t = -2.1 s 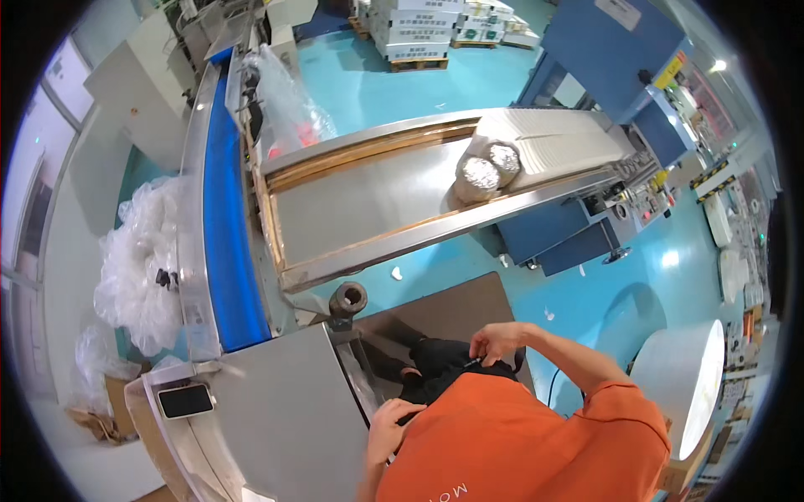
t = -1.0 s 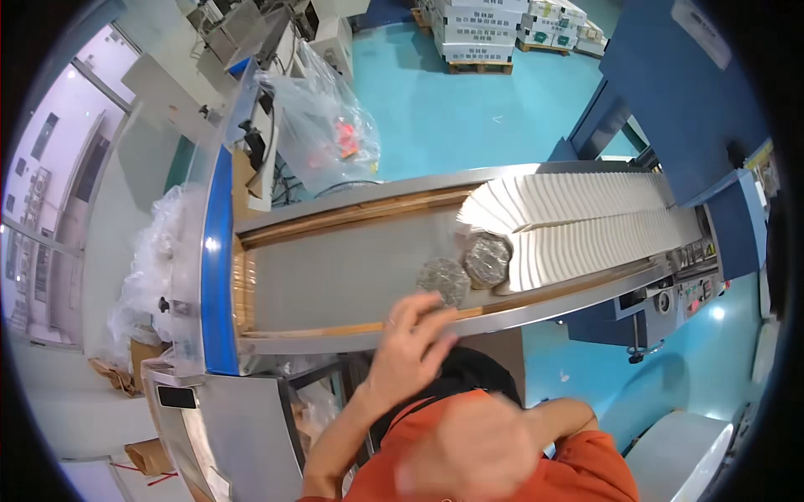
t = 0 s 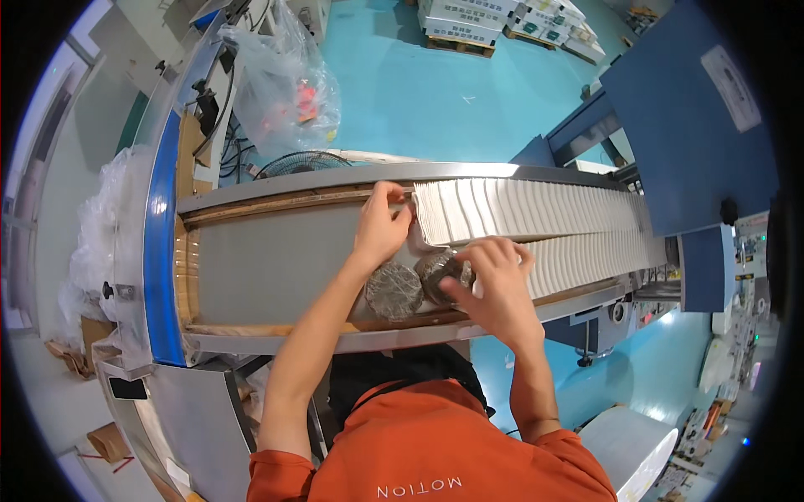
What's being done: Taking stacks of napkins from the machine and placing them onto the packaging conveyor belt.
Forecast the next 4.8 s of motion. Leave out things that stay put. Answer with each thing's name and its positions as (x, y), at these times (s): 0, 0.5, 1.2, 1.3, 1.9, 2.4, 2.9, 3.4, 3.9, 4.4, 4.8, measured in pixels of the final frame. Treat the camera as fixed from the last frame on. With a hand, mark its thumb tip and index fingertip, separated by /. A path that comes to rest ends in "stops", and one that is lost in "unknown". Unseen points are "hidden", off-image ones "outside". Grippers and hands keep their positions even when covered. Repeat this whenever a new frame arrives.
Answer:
left hand: (409, 209)/(404, 193) (425, 217)/(424, 188) (400, 218)/(403, 190) (389, 185)/(397, 190) (363, 205)/(362, 192) (384, 195)/(391, 196) (390, 219)/(393, 193) (377, 192)/(382, 193) (392, 199)/(390, 192) (398, 186)/(393, 198) (384, 193)/(396, 200)
right hand: (453, 281)/(463, 259) (436, 211)/(437, 171) (451, 207)/(441, 188) (445, 205)/(443, 190) (443, 210)/(441, 190) (428, 211)/(427, 193) (425, 212)/(410, 199) (412, 217)/(398, 205) (412, 203)/(404, 187) (419, 181)/(401, 171) (403, 194)/(397, 187)

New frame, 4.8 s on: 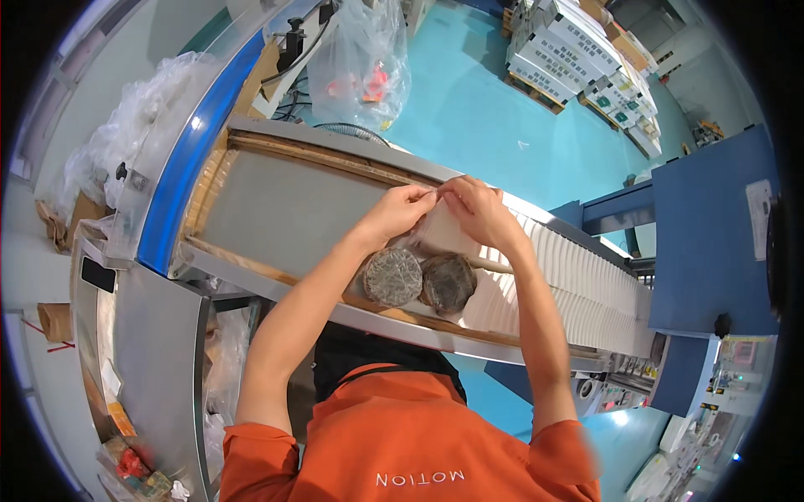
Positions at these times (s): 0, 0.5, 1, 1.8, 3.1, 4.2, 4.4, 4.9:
light tape-wrapped cylindrical weight: (392, 276) (356, 260) (266, 230) stops
dark tape-wrapped cylindrical weight: (447, 282) (447, 282) (424, 276) (409, 278) (409, 278) hidden hidden hidden
long row of white folded napkins: (538, 248) (525, 245) (526, 248) (541, 254) (472, 209) (158, 361) stops
small white napkin stack: hidden hidden hidden hidden hidden (88, 319) (43, 214) (43, 214)
left hand: (432, 191)/(438, 202) (451, 202)/(447, 206) (446, 208)/(443, 211) (456, 234)/(443, 226) (401, 203)/(395, 169) (149, 415)/(149, 428) (143, 416)/(142, 431) (148, 413)/(141, 429)
right hand: (449, 199)/(445, 191) (346, 288)/(353, 242) (388, 290)/(417, 255) (614, 289)/(618, 286) (543, 248)/(554, 228) (159, 263)/(172, 268) (155, 290)/(168, 278) (159, 271)/(168, 278)

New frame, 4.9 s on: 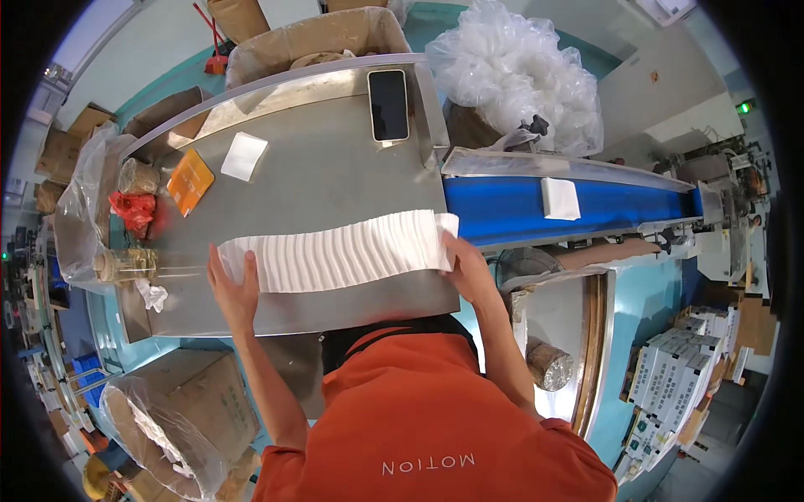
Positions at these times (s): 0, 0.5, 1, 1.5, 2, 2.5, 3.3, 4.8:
long row of white folded napkins: (337, 256) (339, 252) (346, 249) (341, 249) (344, 247) (355, 242) (355, 241) (386, 230)
small white napkin stack: (447, 238) (641, 184) (641, 184) (641, 184) (641, 184) (641, 184) (641, 184) hidden
small white napkin stack: hidden (434, 232) (612, 175) (612, 175) (612, 175) (612, 175) (612, 175) hidden
small white napkin stack: hidden hidden (443, 244) (515, 200) (515, 200) (515, 200) (515, 200) hidden
small white napkin stack: hidden hidden hidden (445, 243) (513, 200) (513, 200) (513, 200) hidden
small white napkin stack: hidden hidden hidden hidden (439, 245) (482, 198) (482, 198) hidden
small white napkin stack: hidden hidden hidden hidden hidden (446, 231) (524, 201) hidden
left hand: (247, 256)/(211, 245) (261, 256)/(224, 242) (268, 255)/(231, 245) (244, 259)/(227, 248) (250, 253)/(243, 242) (280, 249)/(247, 234) (297, 249)/(257, 233) (339, 239)/(296, 221)
right hand: (451, 229)/(439, 232) (435, 244)/(429, 245) (439, 248)/(429, 250) (442, 249)/(434, 251) (432, 249)/(423, 250) (441, 229)/(440, 229) (441, 249)/(433, 249) (454, 236)/(442, 234)

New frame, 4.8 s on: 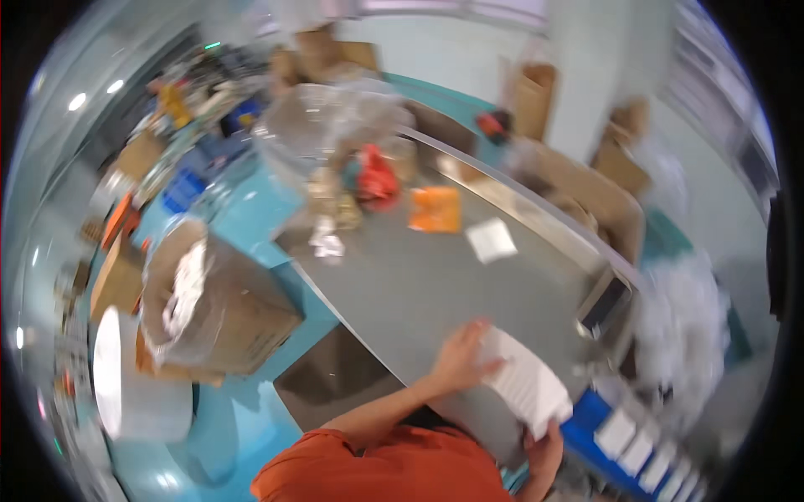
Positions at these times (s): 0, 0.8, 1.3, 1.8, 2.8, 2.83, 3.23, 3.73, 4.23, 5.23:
small white napkin stack: hidden hidden hidden hidden hidden hidden (604, 409) (684, 439) stops
small white napkin stack: hidden hidden hidden hidden hidden hidden hidden (581, 409) (687, 456) (687, 456)
small white napkin stack: hidden hidden hidden hidden hidden hidden hidden hidden (596, 407) (680, 440)
left hand: (498, 360)/(484, 322) (508, 370)/(498, 329) (496, 372)/(485, 333) (502, 386)/(498, 338) (513, 396)/(513, 343) (514, 398)/(515, 345) (521, 402)/(526, 347) (527, 408)/(535, 360) (530, 409)/(538, 362) (525, 396)/(529, 349)
right hand: (555, 420)/(547, 411) (560, 410)/(555, 401) (542, 419)/(531, 416) (561, 413)/(552, 407) (561, 416)/(556, 411) (556, 410)/(551, 406) (533, 408)/(522, 403) (543, 406)/(535, 403) (545, 404)/(536, 398) (566, 408)/(553, 402)

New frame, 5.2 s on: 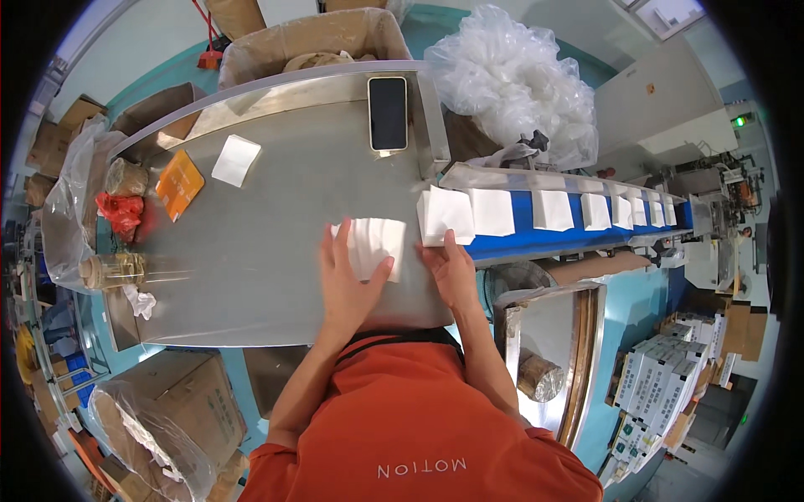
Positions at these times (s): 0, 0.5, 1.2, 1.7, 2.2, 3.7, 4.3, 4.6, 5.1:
long row of white folded napkins: (372, 247) (389, 245) (393, 245) (394, 250) (396, 252) hidden hidden hidden hidden
small white napkin stack: (446, 216) (599, 212) (599, 212) (599, 212) (599, 212) hidden hidden hidden hidden
small white napkin stack: hidden (420, 239) (465, 219) (535, 212) (535, 212) (535, 212) hidden hidden hidden
small white napkin stack: hidden hidden hidden (426, 255) (625, 219) (625, 219) (625, 219) hidden hidden
small white napkin stack: hidden hidden hidden hidden (423, 254) (603, 221) (603, 221) hidden hidden
small white napkin stack: hidden hidden hidden hidden hidden (429, 237) (588, 216) stops
left hand: (386, 262)/(344, 220) (402, 268)/(360, 222) (404, 266)/(358, 222) (407, 272)/(362, 228) (411, 274)/(380, 234) (362, 323)/(365, 295) (268, 402)/(277, 382) (274, 399)/(280, 383) (334, 389)/(339, 385)
right hand: (444, 233)/(429, 237) (407, 239)/(405, 247) (450, 244)/(441, 244) (419, 261)/(407, 262) (417, 254)/(411, 252) (452, 244)/(449, 243) (323, 371)/(326, 361) (339, 399)/(338, 387) (374, 411)/(380, 401)

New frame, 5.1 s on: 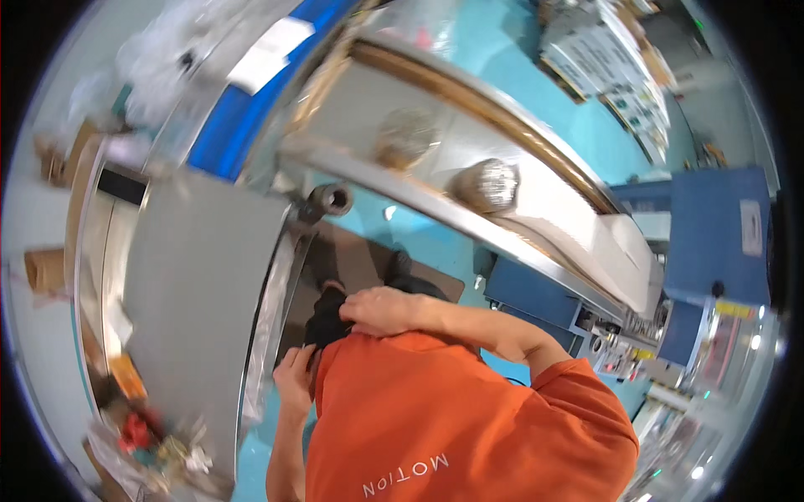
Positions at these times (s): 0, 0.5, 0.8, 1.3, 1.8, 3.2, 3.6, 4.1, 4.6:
light tape-wrapped cylindrical weight: (406, 138) (406, 138) (406, 138) (487, 141) (596, 221) stops
long row of white folded napkins: (572, 232) (572, 232) (572, 232) (572, 232) (574, 236) (511, 203) (424, 166) (216, 333) (171, 286)
left hand: (316, 352)/(312, 346) (381, 324)/(383, 319) (383, 215)/(374, 189) (504, 133)/(480, 112) (561, 180)/(558, 132) (448, 155)/(429, 135) (313, 164)/(282, 130) (259, 410)/(255, 418) (267, 318)/(235, 309)
right hand: (357, 331)/(352, 318) (454, 306)/(452, 286) (598, 253)/(605, 247) (606, 231)/(609, 226) (610, 263)/(618, 258) (566, 243)/(576, 240) (542, 203)/(566, 178) (168, 270)/(145, 241) (249, 184)/(240, 158)

